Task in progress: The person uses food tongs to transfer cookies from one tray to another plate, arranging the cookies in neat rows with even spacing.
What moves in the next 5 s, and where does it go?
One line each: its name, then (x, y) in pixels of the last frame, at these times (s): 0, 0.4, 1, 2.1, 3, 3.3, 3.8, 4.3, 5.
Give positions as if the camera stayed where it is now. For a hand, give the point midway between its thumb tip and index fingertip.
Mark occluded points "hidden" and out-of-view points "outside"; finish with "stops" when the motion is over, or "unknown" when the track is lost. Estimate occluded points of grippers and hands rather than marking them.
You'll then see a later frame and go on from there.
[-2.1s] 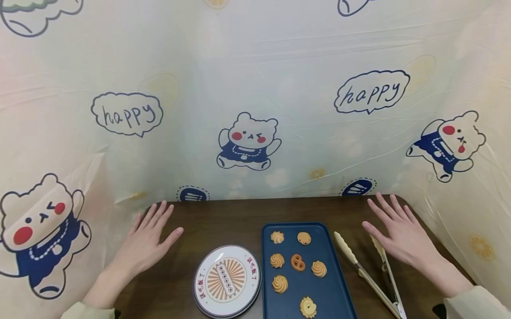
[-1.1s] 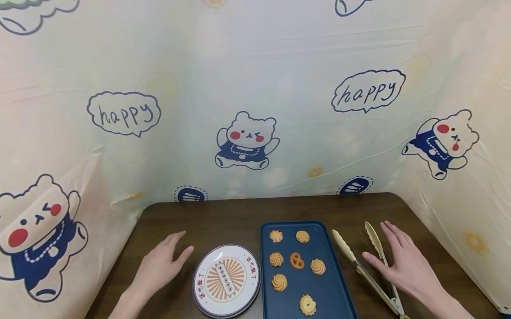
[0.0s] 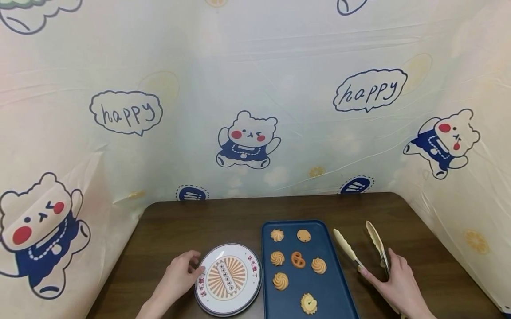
metal tongs with cream tips: (374, 270) (375, 269) (375, 269) (361, 246) (338, 246) (338, 246) (338, 245) (333, 243) (298, 240)
flat round golden cookie: (303, 236) (303, 236) (303, 236) (303, 236) (303, 236) (303, 236) (304, 235) (300, 231) (262, 232)
right hand: (371, 261) (369, 262) (368, 262) (349, 242) (326, 246) (325, 246) (324, 245) (321, 242) (286, 241)

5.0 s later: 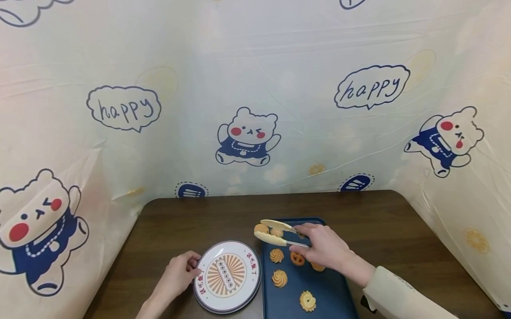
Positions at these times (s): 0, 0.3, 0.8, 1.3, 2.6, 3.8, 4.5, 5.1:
metal tongs with cream tips: (297, 238) (282, 240) (261, 252) (254, 255) (254, 255) (326, 249) (351, 270) (354, 276)
flat round golden cookie: (261, 229) (247, 235) (227, 251) (221, 255) stops
right hand: (285, 239) (270, 242) (249, 255) (240, 258) (240, 257) (315, 250) (340, 273) (345, 278)

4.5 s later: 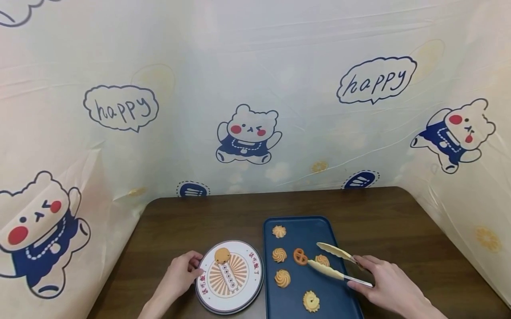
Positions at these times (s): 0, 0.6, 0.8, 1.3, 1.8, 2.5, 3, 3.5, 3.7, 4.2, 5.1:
metal tongs with cream tips: (355, 270) (358, 276) (358, 276) (357, 271) (346, 262) (313, 249) (293, 248) (280, 251) (275, 253) (271, 254) (276, 250)
swirled golden butter cookie: (322, 261) (322, 261) (322, 262) (320, 257) (310, 250) (277, 241) (258, 243) (246, 249) (242, 252) stops
right hand: (344, 273) (349, 278) (349, 278) (347, 274) (335, 263) (300, 250) (280, 249) (264, 253) (260, 256) (256, 256) (262, 252)

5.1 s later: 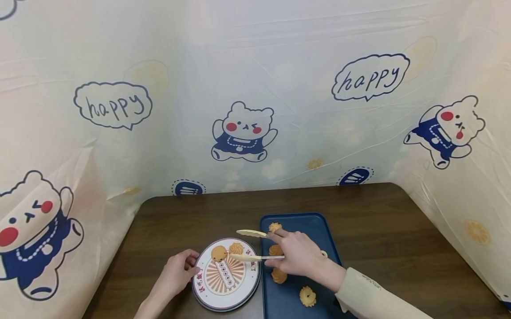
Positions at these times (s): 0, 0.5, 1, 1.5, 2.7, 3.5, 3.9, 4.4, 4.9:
metal tongs with cream tips: (272, 247) (295, 238) (313, 241) (323, 250) (328, 262) (328, 261) (325, 255) (306, 248) (281, 247)
brown pretzel-shaped cookie: (296, 253) (296, 253) (296, 253) (296, 253) (296, 253) (297, 251) (292, 244) (273, 238) (249, 242)
right hand: (259, 250) (282, 239) (301, 242) (312, 251) (318, 264) (318, 262) (312, 256) (294, 248) (269, 249)

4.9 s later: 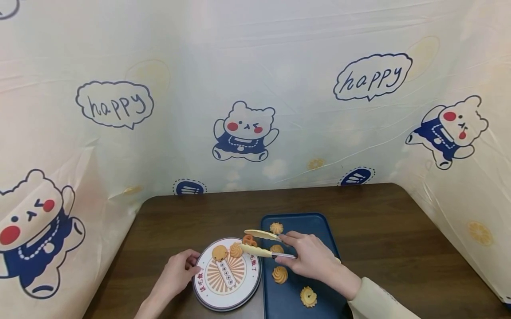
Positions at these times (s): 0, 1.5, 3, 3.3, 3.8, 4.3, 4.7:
metal tongs with cream tips: (282, 247) (241, 266) (263, 258) (283, 258) (317, 265) (338, 285) (348, 300)
brown pretzel-shaped cookie: (250, 242) (210, 270) stops
right hand: (270, 249) (227, 271) (252, 261) (272, 261) (306, 268) (328, 288) (337, 302)

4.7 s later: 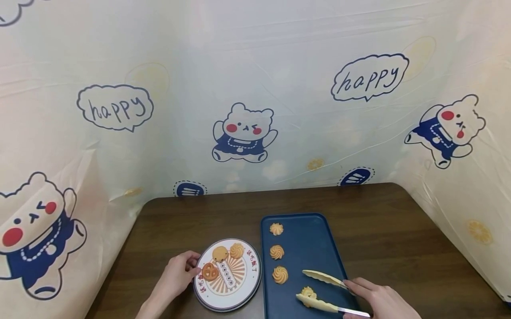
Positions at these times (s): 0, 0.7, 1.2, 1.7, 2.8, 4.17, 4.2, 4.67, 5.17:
metal tongs with cream tips: (347, 300) (347, 307) (348, 306) (343, 295) (292, 262) (262, 265) stops
pale scalloped ring cookie: (308, 296) (308, 296) (308, 295) (304, 285) (255, 263) (229, 269) stops
right hand: (337, 302) (340, 312) (341, 311) (332, 297) (277, 265) (248, 269) stops

